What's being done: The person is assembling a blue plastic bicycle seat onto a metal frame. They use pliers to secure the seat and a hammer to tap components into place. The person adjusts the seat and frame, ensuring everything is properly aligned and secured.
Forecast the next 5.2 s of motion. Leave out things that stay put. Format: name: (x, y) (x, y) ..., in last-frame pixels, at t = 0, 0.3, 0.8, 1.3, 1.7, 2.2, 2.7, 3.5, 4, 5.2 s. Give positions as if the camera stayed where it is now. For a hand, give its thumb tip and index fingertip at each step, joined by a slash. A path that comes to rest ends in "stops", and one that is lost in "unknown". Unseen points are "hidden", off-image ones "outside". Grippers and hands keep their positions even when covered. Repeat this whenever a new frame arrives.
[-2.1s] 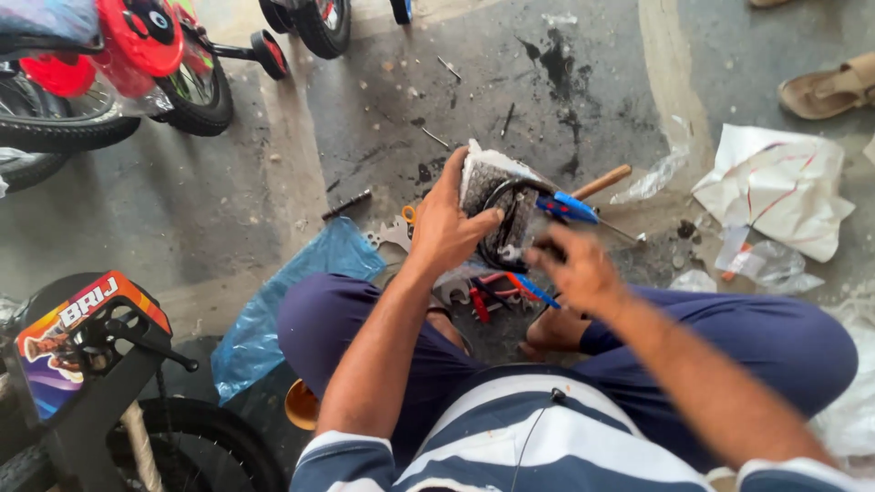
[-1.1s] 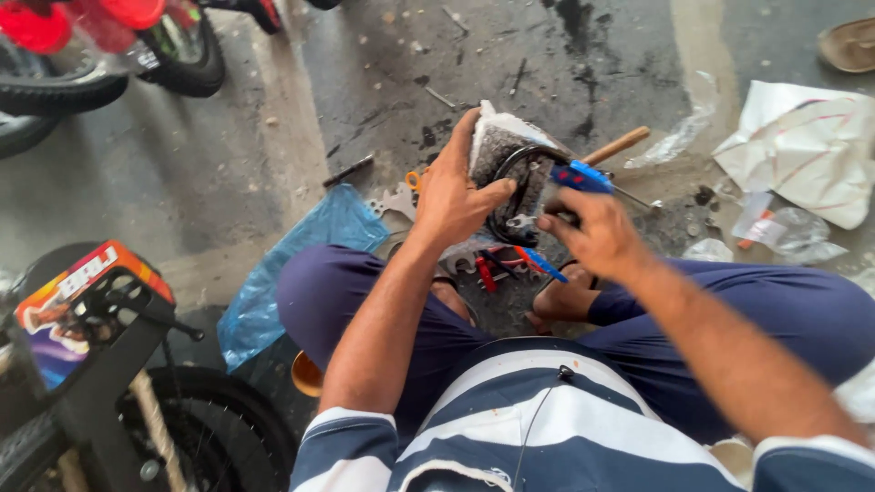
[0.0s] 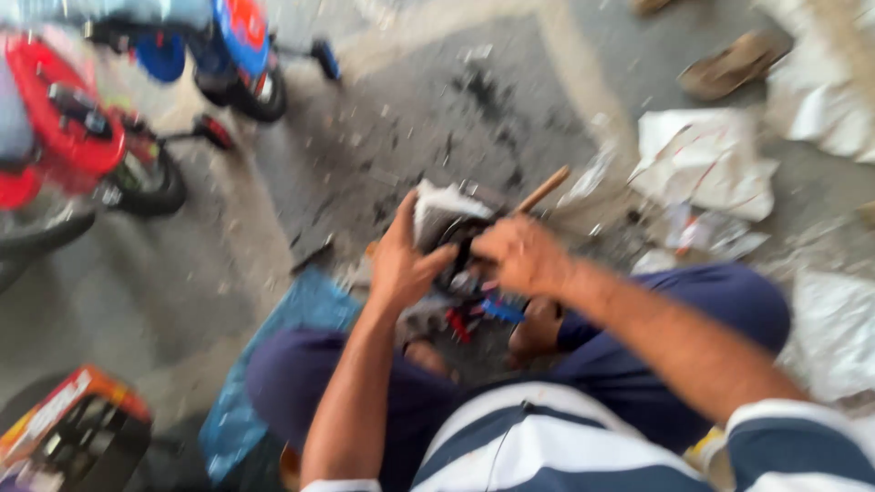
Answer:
bubble-wrapped bicycle seat on black frame with blue side guards: (455, 235) (470, 225) (467, 224) (460, 220) (458, 220) (453, 216) (457, 211) (453, 216) (383, 263) (320, 323)
left hand: (454, 249)/(414, 187) (463, 239)/(427, 174) (465, 238)/(429, 172) (456, 233)/(418, 170) (458, 238)/(422, 173) (456, 236)/(419, 169) (460, 237)/(425, 170) (444, 222)/(395, 169) (214, 374)/(187, 312) (220, 357)/(201, 350)
right hand: (480, 271)/(490, 258) (483, 267)/(491, 266) (484, 263)/(494, 265) (476, 261)/(488, 258) (482, 261)/(498, 245) (480, 256)/(489, 242) (482, 261)/(490, 244) (506, 322)/(508, 309) (464, 245)/(447, 245) (394, 225)/(387, 220)

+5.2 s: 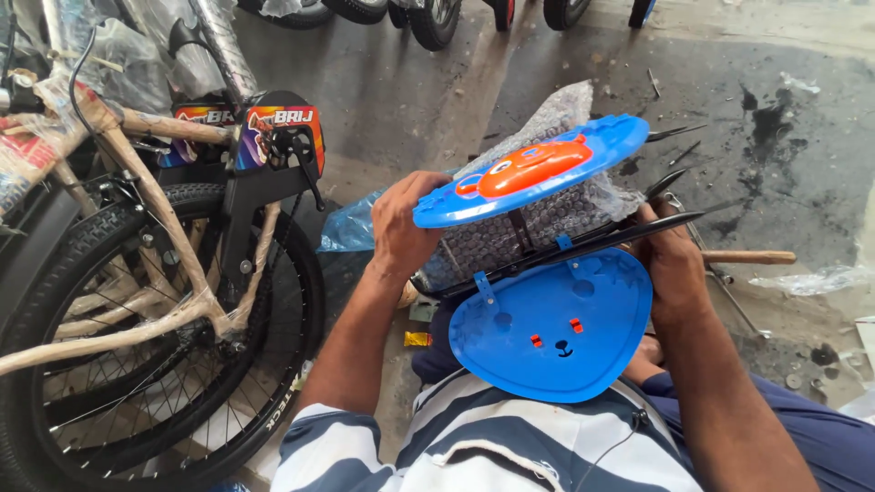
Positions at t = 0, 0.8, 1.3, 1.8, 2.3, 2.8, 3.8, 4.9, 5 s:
bubble-wrapped bicycle seat on black frame with blue side guards: (526, 232) (545, 219) (546, 206) (543, 208) (541, 209) (544, 200) (551, 209) stops
left hand: (452, 196)/(447, 180) (477, 187)/(471, 173) (494, 172)/(475, 163) (489, 180)/(477, 166) (484, 181)/(479, 169) (493, 172)/(483, 150) (483, 177)/(481, 158) (504, 179)/(480, 171) (504, 179)/(481, 172)
right hand: (647, 206)/(637, 197) (665, 212)/(656, 208) (654, 219)/(658, 217) (653, 219)/(658, 228) (649, 217)/(651, 216) (653, 215)/(654, 216) (656, 228)/(699, 234) (566, 264)/(586, 238) (584, 269)/(610, 251)

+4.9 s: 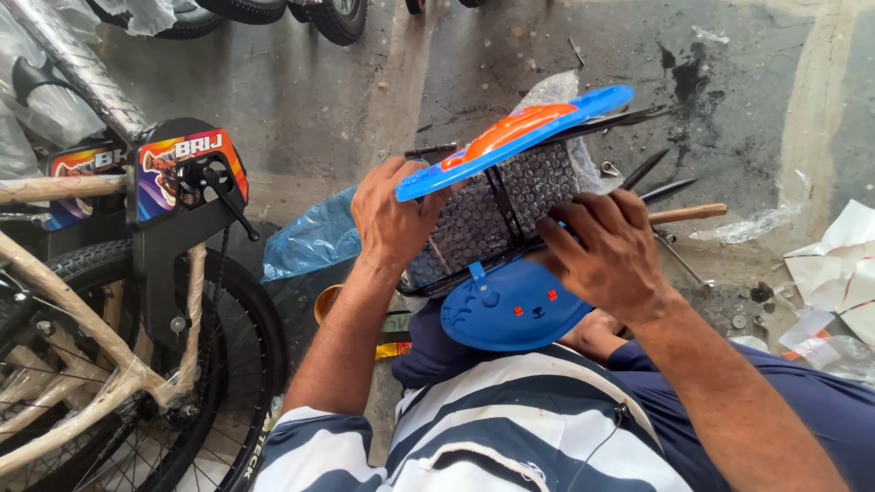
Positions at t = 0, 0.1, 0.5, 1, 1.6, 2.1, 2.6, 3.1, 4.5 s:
bubble-wrapped bicycle seat on black frame with blue side guards: (506, 208) (506, 204) (505, 205) (501, 200) (502, 207) (501, 215) (500, 202) (507, 190) (484, 206)
left hand: (455, 181)/(428, 176) (455, 181)/(429, 177) (452, 184)/(430, 174) (454, 177)/(429, 167) (440, 187)/(420, 150) (425, 190)/(433, 163) (429, 184)/(417, 146) (449, 215)/(437, 204) (475, 205)/(457, 221)
right hand: (532, 260)/(548, 232) (551, 265)/(574, 244) (654, 173)/(613, 168) (598, 217)/(599, 211) (582, 216)/(594, 189) (581, 219)/(596, 202) (577, 209)/(576, 205) (587, 207)/(591, 201) (559, 231)/(553, 199)

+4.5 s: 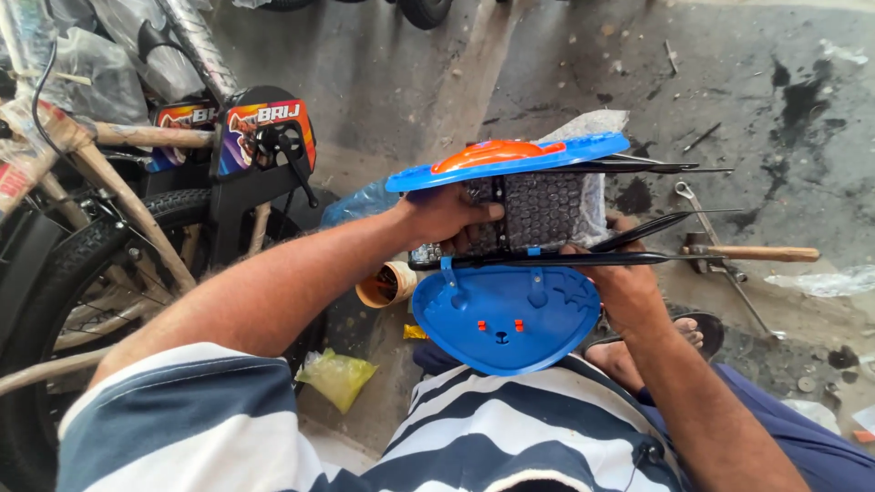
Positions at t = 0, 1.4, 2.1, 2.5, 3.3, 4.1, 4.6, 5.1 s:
bubble-wrapped bicycle seat on black frame with blue side guards: (506, 216) (506, 209) (538, 214) (544, 212) (549, 210) (552, 207) (555, 214) (550, 209)
wooden-handled hammer: (749, 253) (745, 288) (707, 269) (685, 343) (556, 245) (559, 250) (556, 255) (608, 306)
left hand: (497, 213)/(478, 226) (499, 212)/(479, 210) (527, 224)/(535, 167) (531, 229)/(545, 168) (543, 237)/(558, 177) (544, 236)/(555, 179) (541, 238)/(562, 175) (530, 235)/(548, 166)
right hand: (577, 255)/(580, 221) (695, 275)/(706, 254) (700, 297)/(713, 283) (671, 389)/(698, 311) (554, 270)/(589, 220) (561, 263)/(593, 214) (557, 272)/(591, 222) (617, 326)/(636, 264)

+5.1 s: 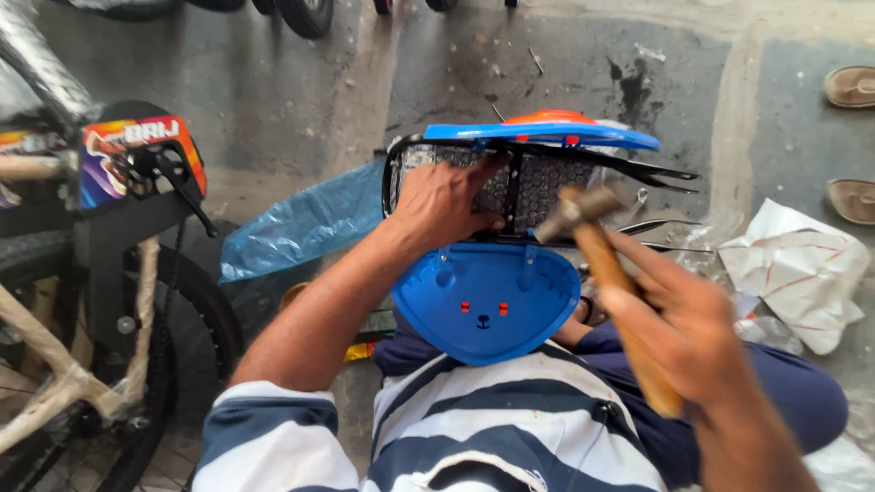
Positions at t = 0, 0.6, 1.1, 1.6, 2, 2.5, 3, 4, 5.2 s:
bubble-wrapped bicycle seat on black frame with blue side guards: (511, 197) (494, 191) (474, 202) (460, 214) (462, 239) (462, 223) stops
wooden-handled hammer: (615, 280) (711, 341) (607, 259) (619, 254) stops
left hand: (495, 225)/(503, 155) (494, 191)/(485, 157) (467, 195)/(463, 175) (454, 195)/(445, 174) (444, 226)/(437, 191) (459, 219)/(450, 177) (462, 216)/(449, 173) (454, 214)/(444, 173) (447, 207)/(440, 166)
right hand: (614, 297)/(615, 237) (687, 373)/(715, 304) (607, 284)/(607, 263) (594, 260)/(590, 250) (546, 268)/(550, 264) (733, 207)/(732, 200) (473, 214)/(473, 209) (473, 210)/(465, 181) (475, 199)/(464, 174)

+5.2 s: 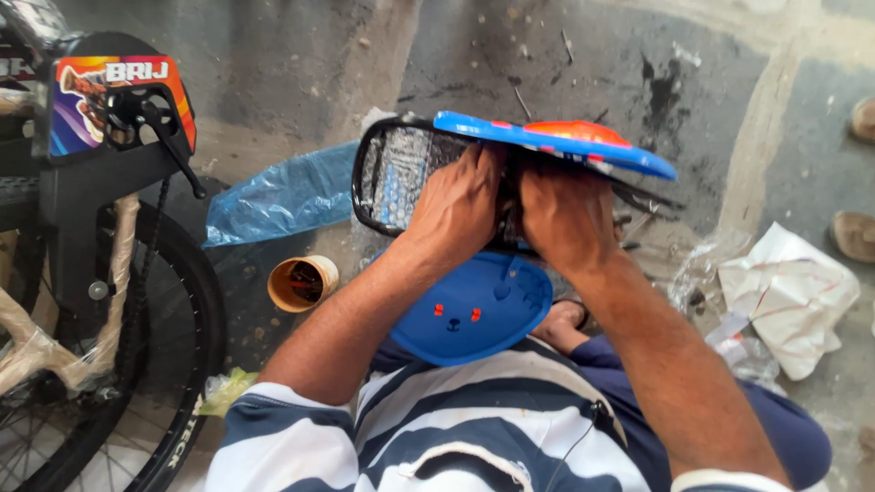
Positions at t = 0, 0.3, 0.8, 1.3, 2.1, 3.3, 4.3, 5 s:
bubble-wrapped bicycle seat on black frame with blue side guards: (506, 202) (503, 198) (515, 206) (511, 210) (500, 235) (497, 184) (492, 192) (492, 190)
left hand: (495, 187)/(495, 143) (499, 196)/(493, 146) (478, 280)/(477, 250) (479, 268)/(479, 242) (478, 271)/(487, 244) (489, 242)/(483, 225) (481, 246)/(482, 232) (478, 243)/(483, 231)
right hand: (526, 182)/(519, 154) (528, 181)/(524, 168) (552, 285)/(566, 245) (833, 264)/(844, 249) (535, 241)/(537, 227) (598, 220)/(601, 221) (501, 211)/(510, 204) (499, 210)/(514, 203)

